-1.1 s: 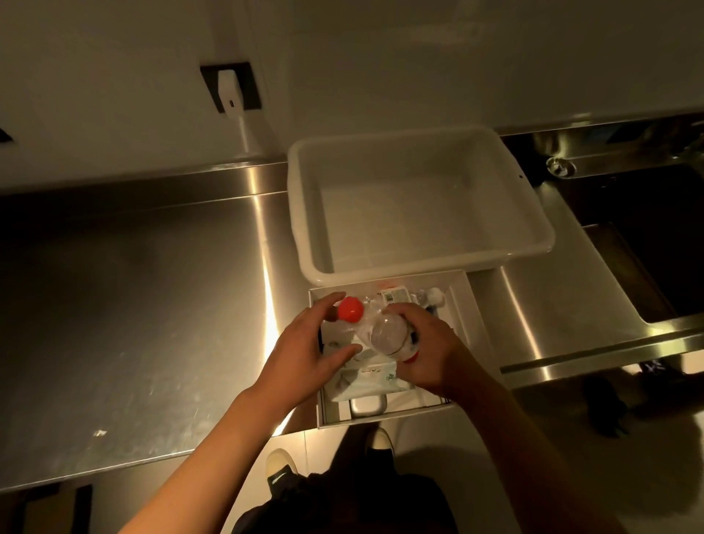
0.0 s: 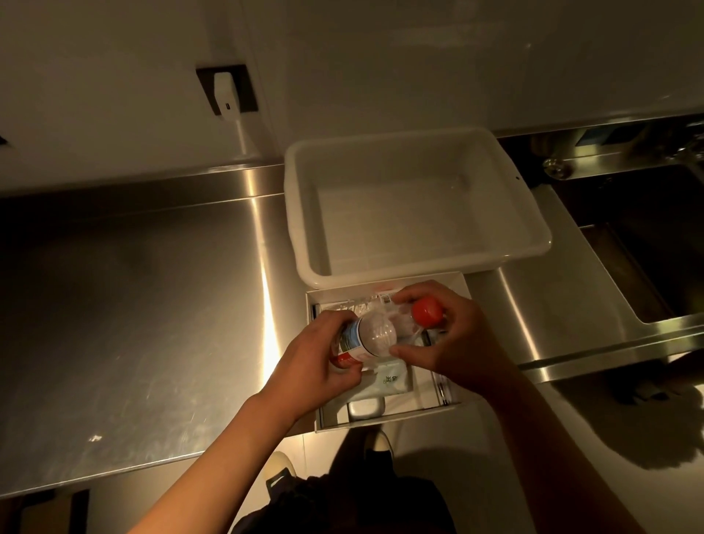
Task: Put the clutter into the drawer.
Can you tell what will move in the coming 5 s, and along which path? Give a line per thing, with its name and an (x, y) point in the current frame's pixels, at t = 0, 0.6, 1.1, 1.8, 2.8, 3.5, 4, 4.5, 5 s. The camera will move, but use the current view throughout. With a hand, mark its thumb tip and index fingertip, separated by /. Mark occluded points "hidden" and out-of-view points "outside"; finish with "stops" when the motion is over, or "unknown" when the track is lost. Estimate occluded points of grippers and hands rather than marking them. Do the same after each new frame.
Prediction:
red-capped plastic water bottle: (376, 336) (382, 348) (378, 348) (384, 348) (401, 348) (402, 351) (402, 351) (405, 349) (410, 349)
left hand: (361, 369)/(359, 323) (366, 376)/(366, 328) (356, 377)/(353, 341) (356, 371)/(353, 343) (368, 397)/(365, 373) (384, 430)/(375, 403) (374, 435)/(371, 415) (369, 442)/(364, 416) (371, 443)/(372, 418)
right hand: (391, 352)/(398, 298) (405, 359)/(399, 319) (399, 364)/(393, 326) (408, 365)/(398, 329) (400, 365)/(396, 327) (413, 433)/(412, 389) (455, 411)/(444, 396) (452, 414)/(446, 401) (450, 419)/(448, 404)

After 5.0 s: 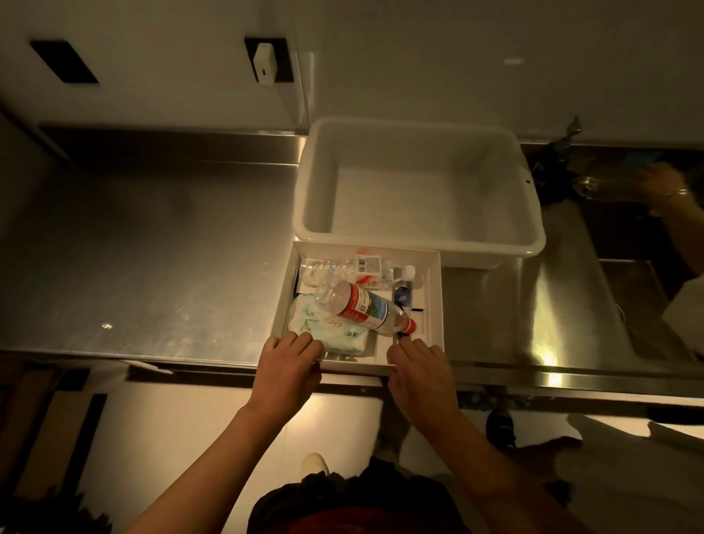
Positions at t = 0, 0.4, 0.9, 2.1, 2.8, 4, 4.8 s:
red-capped plastic water bottle: (366, 307) (363, 313) (340, 317) (337, 196) (408, 126) (388, 159) (390, 164)
shallow white box drawer: (361, 306) (358, 314) (337, 318) (343, 200) (404, 140) (384, 165) (384, 169)
left hand: (315, 384)/(319, 359) (319, 390)/(319, 372) (290, 399)/(288, 381) (280, 276)/(276, 263) (366, 190)/(370, 176) (351, 205)/(355, 194) (352, 209)/(355, 198)
right hand: (392, 383)/(391, 366) (394, 390)/(393, 377) (373, 395)/(373, 386) (387, 279)/(387, 270) (450, 195)/(450, 180) (416, 211)/(412, 203) (409, 211)/(410, 200)

